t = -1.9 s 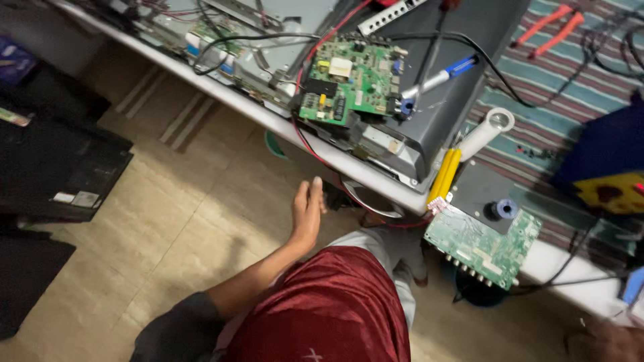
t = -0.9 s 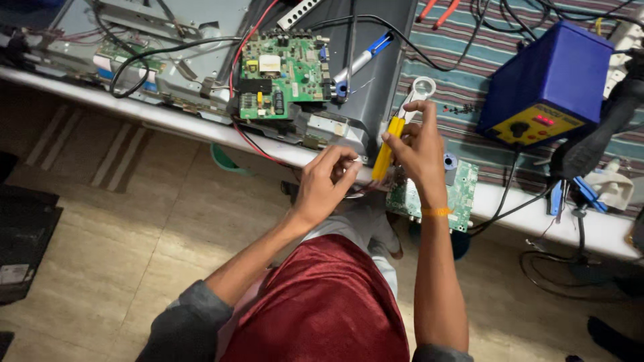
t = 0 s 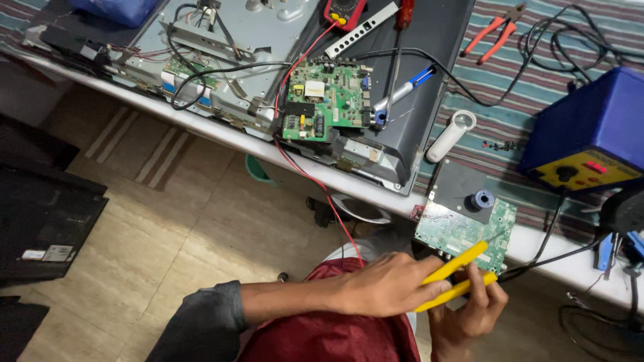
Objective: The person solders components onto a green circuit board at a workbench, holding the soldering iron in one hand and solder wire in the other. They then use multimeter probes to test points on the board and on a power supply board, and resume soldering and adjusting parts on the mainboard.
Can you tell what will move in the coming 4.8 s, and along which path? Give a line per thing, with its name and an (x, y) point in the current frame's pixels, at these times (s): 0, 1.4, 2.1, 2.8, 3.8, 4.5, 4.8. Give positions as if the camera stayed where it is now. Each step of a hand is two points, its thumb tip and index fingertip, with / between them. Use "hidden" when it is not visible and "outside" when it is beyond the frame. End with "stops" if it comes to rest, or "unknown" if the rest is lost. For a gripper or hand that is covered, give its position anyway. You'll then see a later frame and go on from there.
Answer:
green mainboard with black plate: (466, 216) (471, 218) (431, 184) (414, 182) (419, 184) stops
yellow probe with red lead: (458, 291) (500, 307) (445, 268) (413, 272) (410, 263) (414, 266) (415, 268)
yellow probe with black lead: (453, 263) (397, 232) (396, 183) (360, 179) (374, 193) (379, 196) (383, 196)
left hand: (445, 285)/(432, 279) (407, 229)/(415, 214) (397, 184)/(412, 158) (354, 175)/(371, 151) (368, 191)/(382, 163) (372, 195)/(385, 166) (376, 197)/(389, 167)
right hand: (437, 276)/(473, 267) (481, 270)/(506, 282) (418, 242)/(437, 234) (388, 241)/(397, 234) (379, 225)/(390, 221) (379, 228)/(389, 225) (365, 232)/(390, 225)

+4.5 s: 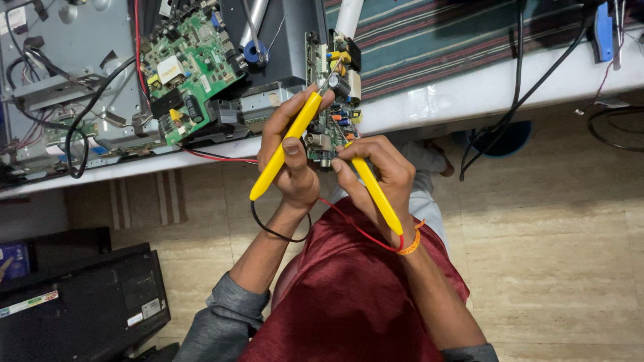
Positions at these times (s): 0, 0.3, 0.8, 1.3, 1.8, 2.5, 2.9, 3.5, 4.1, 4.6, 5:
green mainboard with black plate: (333, 101) (334, 99) (331, 99) (329, 98) (335, 98) (361, 90) (412, 75) (440, 68) stops
yellow probe with red lead: (374, 188) (376, 190) (368, 187) (368, 189) (373, 190) (410, 182) (469, 171) (497, 163) stops
yellow probe with black lead: (286, 146) (287, 144) (280, 140) (277, 144) (287, 143) (269, 147) (322, 139) (347, 134) (360, 135) stops
left hand: (290, 144)/(299, 98) (294, 143)/(302, 96) (284, 136)/(297, 93) (280, 141)/(291, 97) (292, 139)/(305, 95) (272, 137)/(287, 106) (332, 124)/(343, 104) (360, 119)/(369, 101) (374, 121)/(385, 107) stops
right hand: (338, 162)/(345, 153) (326, 175)/(347, 152) (316, 176)/(344, 153) (316, 172)/(343, 155) (320, 172)/(347, 153) (362, 159)/(380, 151) (418, 140)/(440, 133) (455, 133)/(471, 105) stops

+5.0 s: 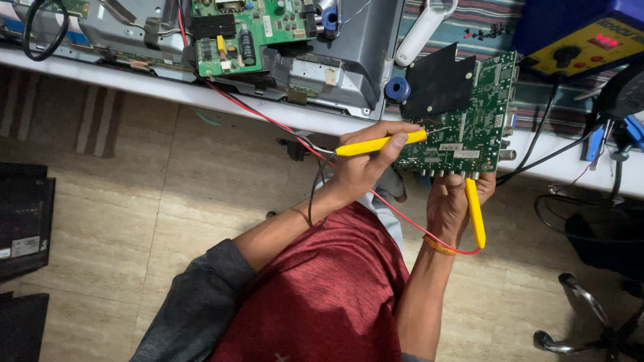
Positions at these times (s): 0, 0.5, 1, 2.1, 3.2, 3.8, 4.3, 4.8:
green mainboard with black plate: (458, 113) (458, 112) (458, 113) (452, 126) stops
yellow probe with red lead: (475, 211) (476, 211) (476, 210) (468, 221) (397, 220) (333, 19) (356, 48) (356, 48)
yellow probe with black lead: (381, 143) (381, 142) (383, 141) (358, 146) (384, 170) (332, 39) (393, 46) (392, 51)
left hand: (401, 136)/(413, 129) (401, 135)/(413, 128) (403, 135)/(414, 128) (370, 137)/(382, 131) (383, 202)/(420, 164) (331, 1)/outside (365, 70)/(382, 58) (395, 146)/(401, 133)
right hand: (454, 172)/(474, 155) (455, 172)/(476, 154) (454, 168)/(474, 152) (466, 181)/(474, 188) (351, 206)/(400, 186) (371, 207)/(379, 195) (406, 207)/(413, 200) (407, 207)/(413, 201)

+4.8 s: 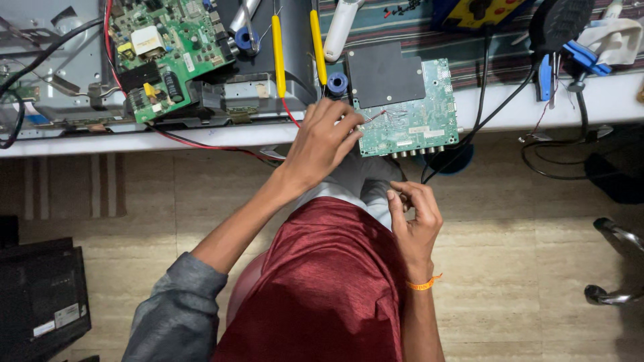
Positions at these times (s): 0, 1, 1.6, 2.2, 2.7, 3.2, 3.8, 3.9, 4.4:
left hand: (359, 136)/(360, 122) (388, 130)/(386, 122) (382, 136)/(381, 128) (376, 136)/(375, 126) (375, 132)/(374, 123) (377, 132)/(376, 124) (377, 125)/(377, 114) (371, 122)/(372, 107) (270, 91)/(292, 68)
right hand: (391, 192)/(396, 184) (463, 126)/(465, 120) (564, 112)/(561, 111) (561, 126)/(558, 123) (527, 154)/(522, 153) (487, 165)/(487, 162) (478, 167)/(479, 163) (471, 167)/(473, 161) (364, 143)/(367, 131)

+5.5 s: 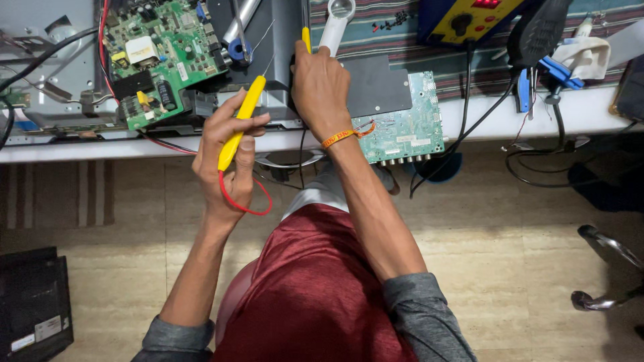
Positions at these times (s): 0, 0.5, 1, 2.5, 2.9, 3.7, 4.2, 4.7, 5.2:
green mainboard with black plate: (392, 111) (392, 111) (392, 111) (367, 109) (331, 116) (317, 107) (317, 107) (329, 107) (351, 120)
yellow probe with red lead: (241, 122) (250, 119) (227, 119) (329, 115) (312, 81) (270, 86) (271, 85) (300, 82) (340, 78)
yellow probe with black lead: (306, 42) (305, 36) (337, 55) (428, 163) (397, 158) (360, 182) (359, 181) (382, 175) (403, 172)
left hand: (250, 134)/(248, 118) (256, 133)/(250, 111) (223, 134)/(217, 107) (328, 139)/(334, 98) (311, 95)/(322, 63) (265, 98)/(276, 66) (265, 97)/(278, 70) (300, 95)/(310, 69) (350, 86)/(358, 58)
right hand: (299, 64)/(304, 51) (309, 56)/(308, 40) (343, 108)/(331, 80) (370, 166)/(412, 180) (366, 177)/(389, 172) (338, 171)/(352, 162) (336, 167)/(346, 160) (367, 157)/(355, 142) (404, 159)/(383, 139)

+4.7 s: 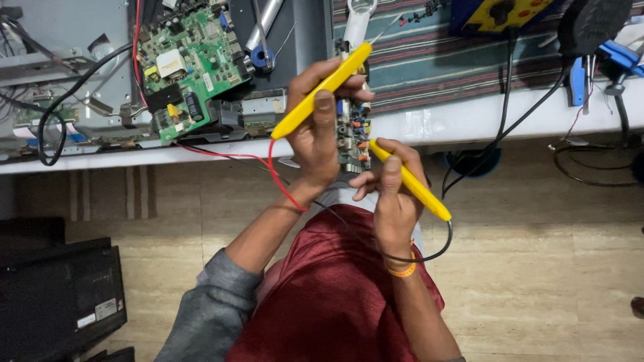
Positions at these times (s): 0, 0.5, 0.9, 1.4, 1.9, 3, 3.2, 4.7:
green mainboard with black plate: (353, 111) (378, 121) (383, 101) (427, 89) (428, 88) (426, 89) (434, 90) (424, 105)
yellow probe with red lead: (322, 89) (367, 82) (319, 84) (333, 132) (355, 134) (354, 133) (335, 126) (352, 169)
yellow probe with black lead: (411, 180) (435, 175) (453, 170) (505, 172) (505, 173) (501, 174) (490, 188) (397, 212)
left hand: (323, 100)/(333, 71) (375, 88)/(384, 57) (317, 85)/(334, 67) (342, 129)/(347, 112) (367, 133)/(371, 116) (364, 131)/(371, 117) (344, 123)/(355, 108) (347, 193)/(367, 151)
right hand: (394, 159)/(382, 142) (435, 161)/(412, 138) (455, 159)/(428, 134) (505, 151)/(477, 123) (505, 150)/(475, 122) (502, 153)/(475, 122) (498, 166)/(489, 138) (380, 199)/(394, 170)

